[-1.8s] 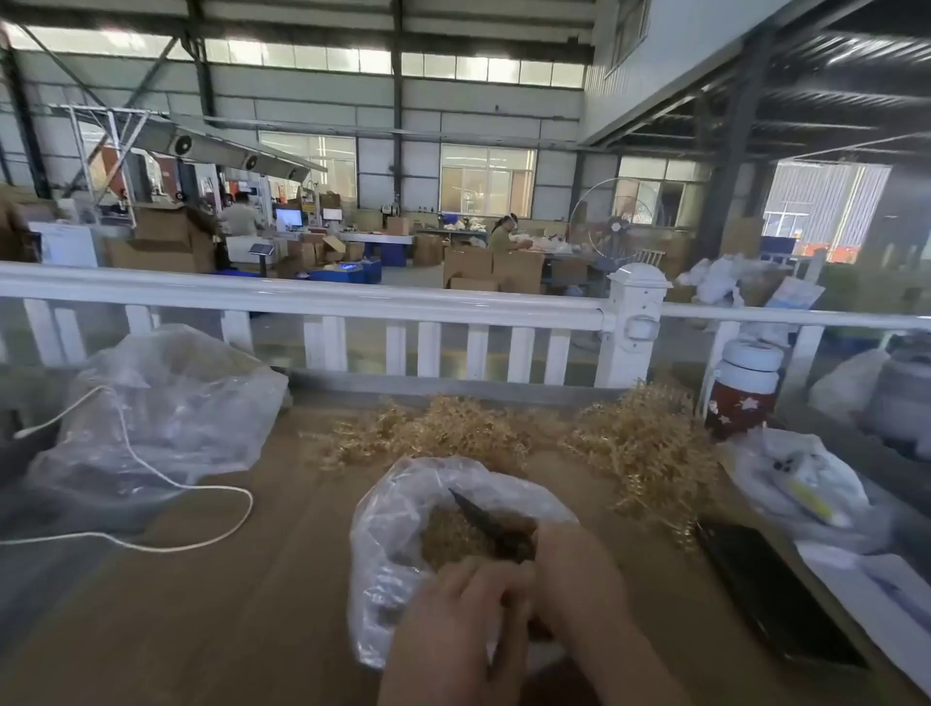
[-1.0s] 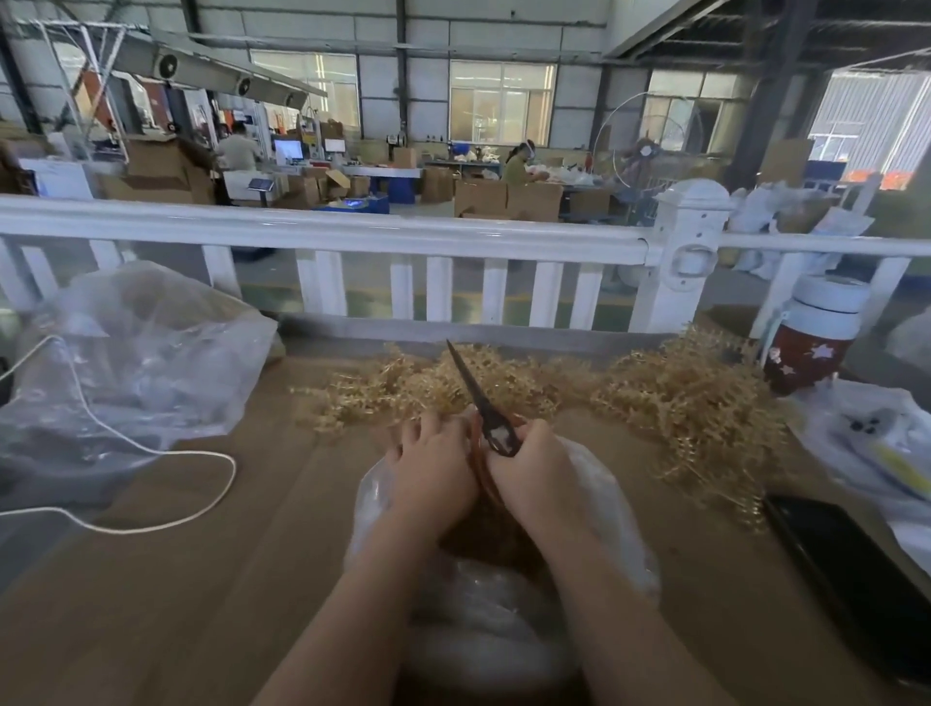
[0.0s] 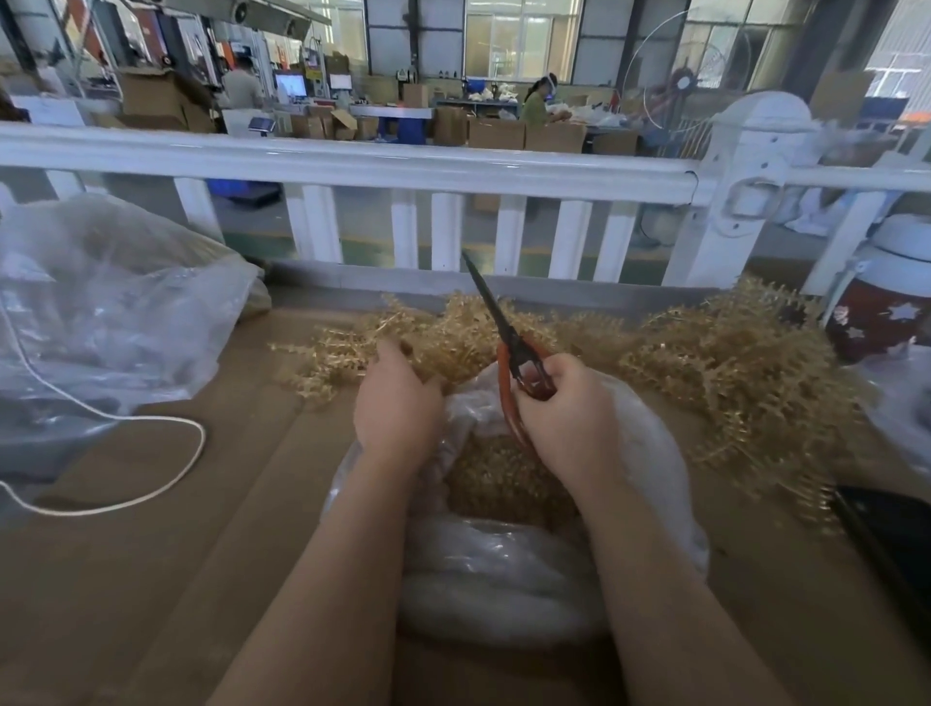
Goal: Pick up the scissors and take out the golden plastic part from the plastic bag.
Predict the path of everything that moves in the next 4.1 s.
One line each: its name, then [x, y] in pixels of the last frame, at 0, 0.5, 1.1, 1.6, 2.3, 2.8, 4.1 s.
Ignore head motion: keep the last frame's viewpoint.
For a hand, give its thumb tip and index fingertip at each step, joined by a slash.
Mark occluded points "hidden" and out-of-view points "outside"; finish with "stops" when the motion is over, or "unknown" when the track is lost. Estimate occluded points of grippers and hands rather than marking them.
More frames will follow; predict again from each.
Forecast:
red-handled scissors: [524, 360] [529, 349] [580, 327] [580, 325] [566, 324] [579, 324] [557, 321]
golden plastic sprig: [412, 346] [391, 291] [494, 356] [490, 346] [458, 338] [448, 331] [497, 370]
left hand: [437, 376]/[412, 352] [395, 310]/[368, 279] [460, 339]/[489, 341] [420, 301]/[470, 326] [480, 351]/[476, 356] [485, 356]/[459, 345] [509, 387]/[491, 371]
right hand: [511, 377]/[524, 379] [506, 370]/[520, 374] [534, 336]/[521, 360] [517, 360]/[547, 358] [507, 366]/[535, 361] [532, 347]/[538, 357] [515, 352]/[522, 356]

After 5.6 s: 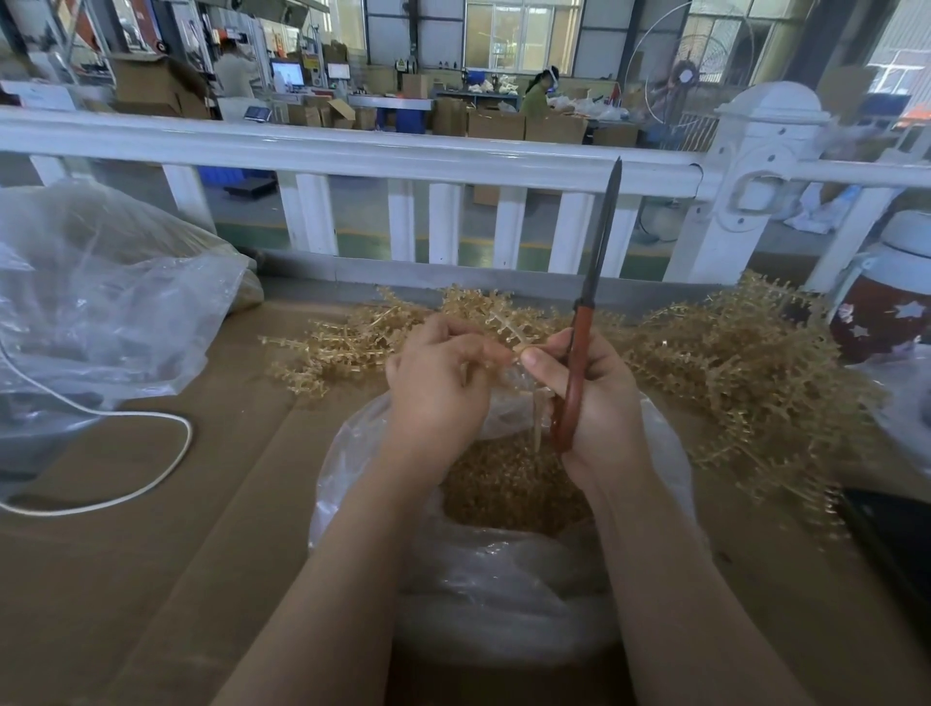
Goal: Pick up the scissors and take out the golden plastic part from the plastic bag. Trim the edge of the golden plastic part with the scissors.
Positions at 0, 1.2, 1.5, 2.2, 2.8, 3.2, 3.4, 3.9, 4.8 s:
red-handled scissors: [583, 310] [557, 316] [559, 315] [551, 321] [527, 369] stops
golden plastic sprig: [516, 357] [480, 346] [487, 348] [448, 328] [447, 329] [449, 329] [451, 329] [452, 327] [454, 335]
left hand: [489, 356]/[516, 355] [504, 349]/[506, 369] [511, 361]/[512, 372] [472, 326]/[475, 357] [457, 326]/[471, 348] [465, 328]/[484, 351] [462, 326]/[486, 352] [464, 326]/[457, 348] [471, 342]/[469, 355]
right hand: [524, 357]/[544, 347] [506, 358]/[528, 355] [510, 362]/[528, 355] [505, 358]/[541, 359] [485, 417]/[542, 385] [484, 417]/[546, 393] [488, 414]/[550, 396] [490, 409]/[556, 398] [490, 416]/[548, 399]

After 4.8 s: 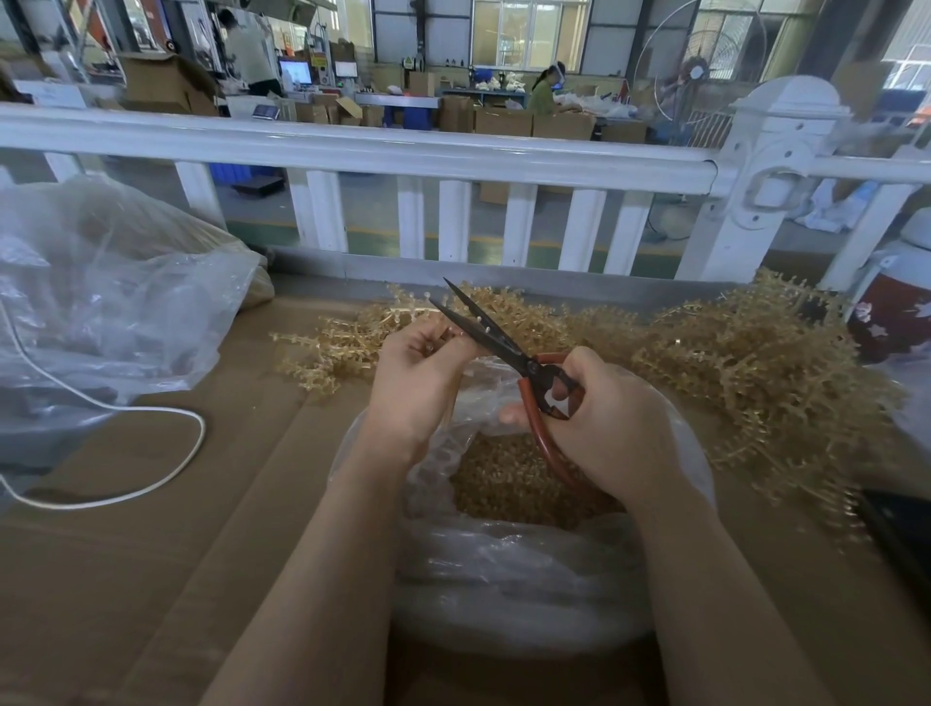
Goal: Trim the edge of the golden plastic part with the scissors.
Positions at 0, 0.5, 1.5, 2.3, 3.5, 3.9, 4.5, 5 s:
golden plastic sprig: [465, 332] [470, 338] [469, 338] [467, 339] [457, 334] [463, 347] [465, 351] [468, 362]
left hand: [483, 339]/[480, 353] [475, 359]/[475, 368] [474, 334]/[485, 337] [477, 345]/[494, 340] [461, 335]/[480, 326] [473, 345]/[483, 342] [476, 345]/[487, 340] [484, 353]/[491, 353]

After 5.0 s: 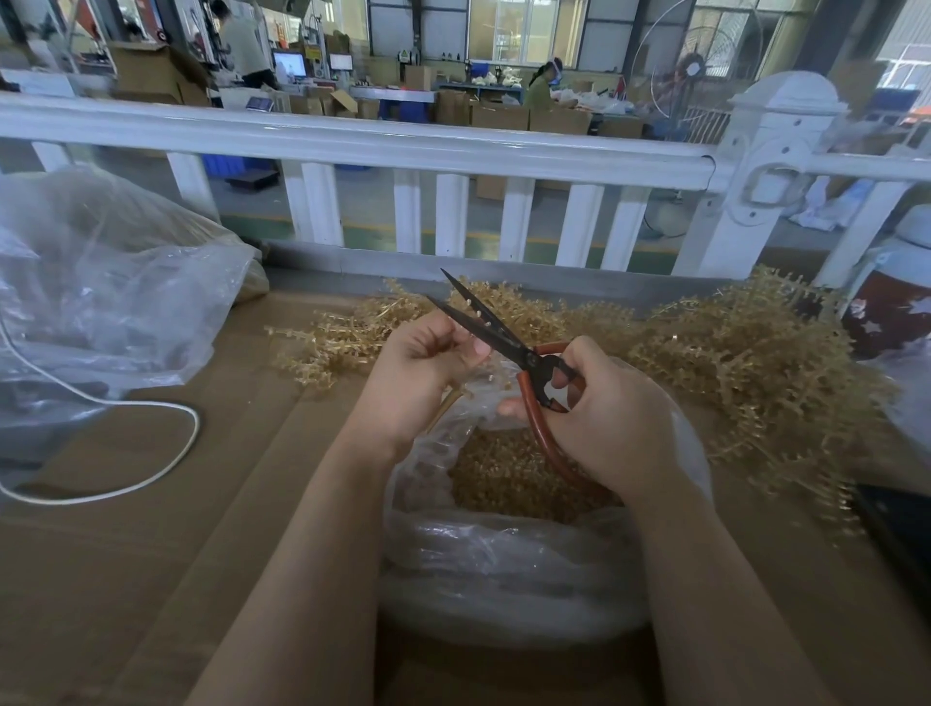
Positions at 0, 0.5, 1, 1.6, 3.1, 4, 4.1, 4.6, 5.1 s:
red-handled scissors: [534, 362] [533, 363] [533, 361] [534, 361] [537, 360] [534, 361] [549, 353] [562, 320] [601, 306]
golden plastic sprig: [465, 357] [468, 364] [475, 370] [476, 371] [483, 376] [483, 378] [486, 379] [507, 372] [524, 360]
left hand: [481, 348]/[488, 348] [469, 339]/[483, 328] [475, 343]/[491, 335] [481, 341]/[491, 342] [470, 331]/[491, 332] [468, 326]/[488, 340] [471, 329]/[483, 346] [508, 332]/[484, 292] [525, 370]/[523, 384]
right hand: [503, 408]/[560, 386] [503, 403]/[564, 389] [500, 400]/[561, 386] [521, 402]/[565, 386] [520, 388]/[566, 387] [512, 383]/[558, 387] [511, 372]/[553, 381] [521, 370]/[539, 358] [543, 353]/[566, 344]

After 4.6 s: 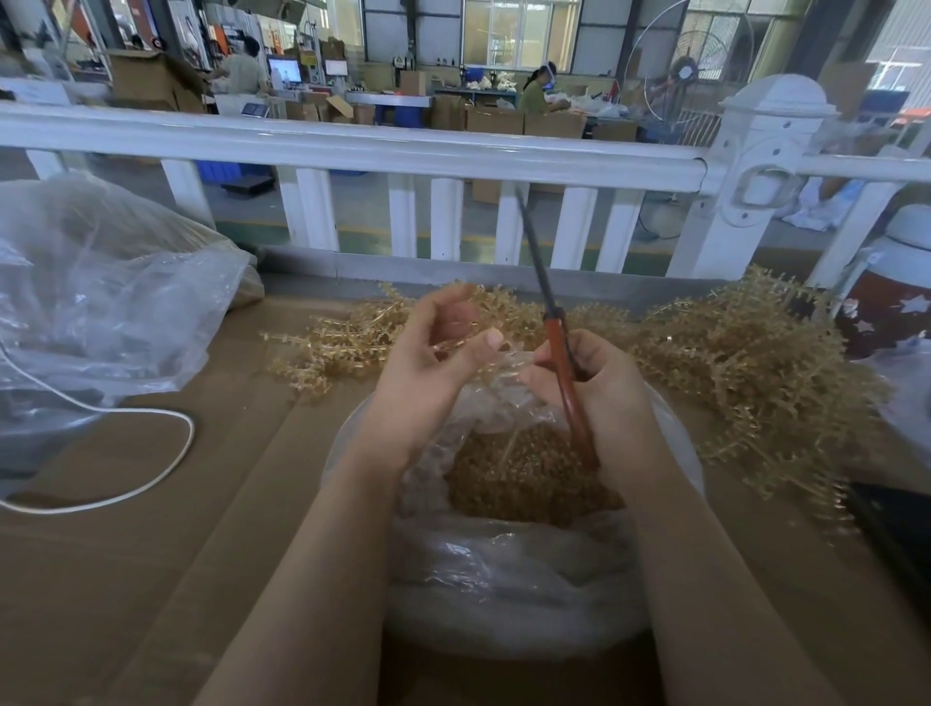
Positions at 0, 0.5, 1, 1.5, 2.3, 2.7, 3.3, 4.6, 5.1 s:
red-handled scissors: [556, 323] [594, 309] [576, 312] [552, 327] [522, 358] [526, 355] [526, 358] [582, 309] [611, 305]
golden plastic sprig: [502, 376] [519, 364] [516, 361] [467, 326] [435, 309] [435, 312] [432, 311] [481, 335] [510, 354]
left hand: [502, 335]/[478, 296] [518, 373]/[517, 387] [511, 354]/[524, 361] [473, 329]/[484, 325] [465, 337]/[468, 341] [470, 339]/[486, 327] [469, 338]/[481, 336] [491, 349]/[493, 347] [510, 370]/[510, 361]
right hand: [515, 373]/[533, 361] [537, 356]/[560, 347] [522, 357]/[548, 349] [510, 365]/[537, 362] [483, 406]/[538, 374] [492, 400]/[552, 377] [493, 391]/[554, 376] [531, 341]/[561, 343] [557, 342]/[579, 332]

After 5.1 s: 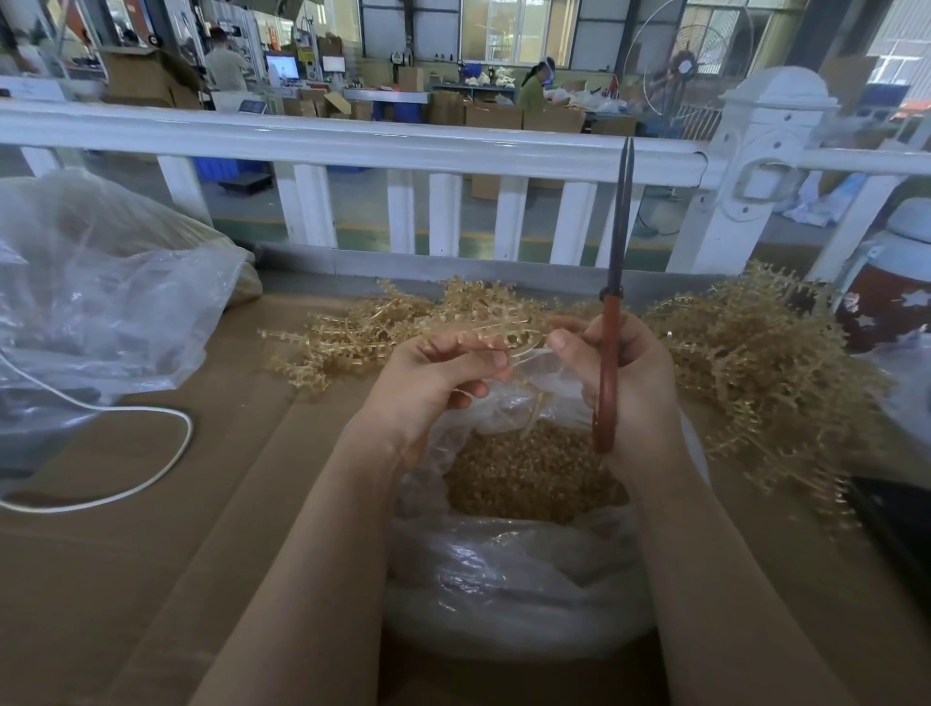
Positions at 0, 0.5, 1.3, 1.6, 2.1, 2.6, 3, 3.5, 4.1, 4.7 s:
red-handled scissors: [611, 298] [613, 300] [566, 320] [576, 310] [558, 320] [552, 325] [523, 361] stops
golden plastic sprig: [509, 349] [523, 357] [513, 368] [507, 364] [503, 358] [485, 342] [454, 325] [449, 328] [451, 322] [450, 319]
left hand: [508, 365]/[509, 356] [485, 348]/[489, 359] [513, 391]/[503, 378] [526, 403]/[514, 394] [506, 363]/[511, 355] [480, 342]/[482, 345] [459, 340]/[461, 334] [462, 346]/[458, 331] [461, 343]/[457, 330] [462, 337]/[450, 317]
right hand: [556, 337]/[578, 327] [555, 346]/[586, 341] [522, 366]/[549, 347] [526, 356]/[551, 339] [528, 354]/[547, 355] [507, 351]/[557, 349] [487, 396]/[538, 377] [490, 400]/[539, 380] [486, 400]/[542, 384] [492, 387]/[541, 379]

